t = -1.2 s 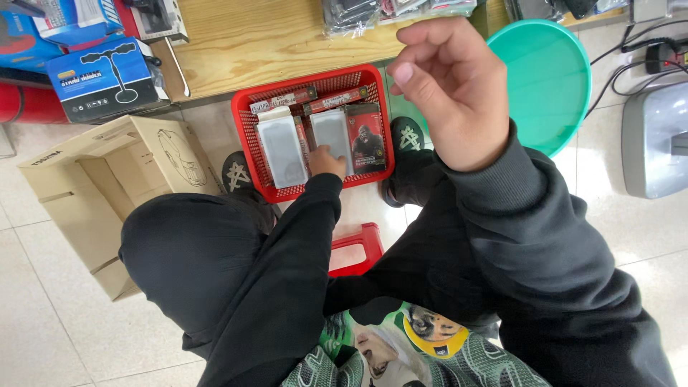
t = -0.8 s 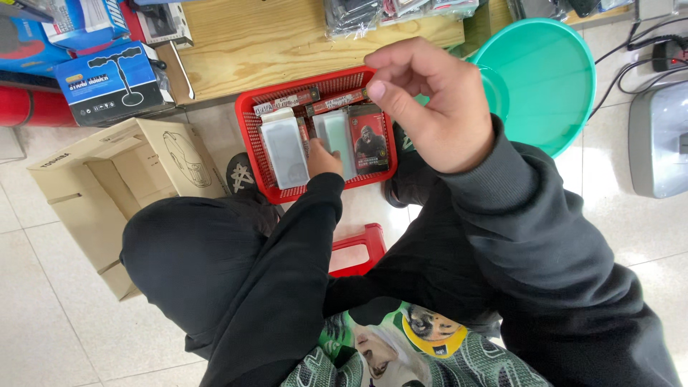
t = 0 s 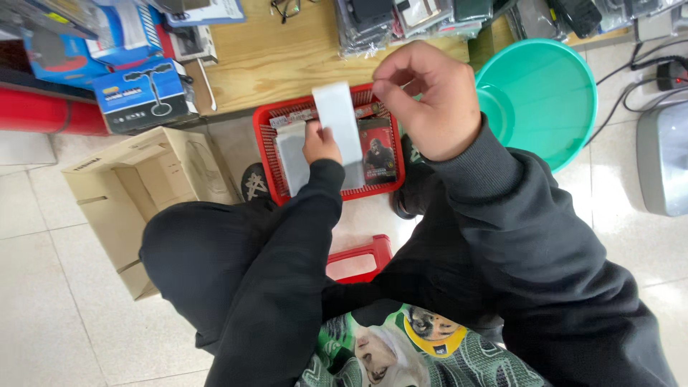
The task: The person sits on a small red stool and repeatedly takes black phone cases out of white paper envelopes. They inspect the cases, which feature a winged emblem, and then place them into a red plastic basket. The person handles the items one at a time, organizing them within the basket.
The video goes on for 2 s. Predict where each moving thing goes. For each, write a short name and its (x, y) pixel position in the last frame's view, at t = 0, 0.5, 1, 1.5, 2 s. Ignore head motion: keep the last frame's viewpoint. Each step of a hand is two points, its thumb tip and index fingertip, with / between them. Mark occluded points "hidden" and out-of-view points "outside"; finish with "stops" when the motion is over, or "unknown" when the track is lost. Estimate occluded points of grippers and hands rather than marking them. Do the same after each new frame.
white paper envelope: (339, 123) (298, 25) (258, 117) (289, 134) (265, 135)
black phone case: hidden hidden hidden (266, 52) (205, 21)
left hand: (326, 128)/(324, 127) (268, 51)/(256, 50) (176, 86)/(277, 43) (207, 115)/(339, 130) (223, 106)/(284, 76)
right hand: (381, 82)/(380, 81) (373, 72)/(375, 69) (291, 190)/(298, 198) (301, 189)/(301, 185) (326, 131)/(322, 136)

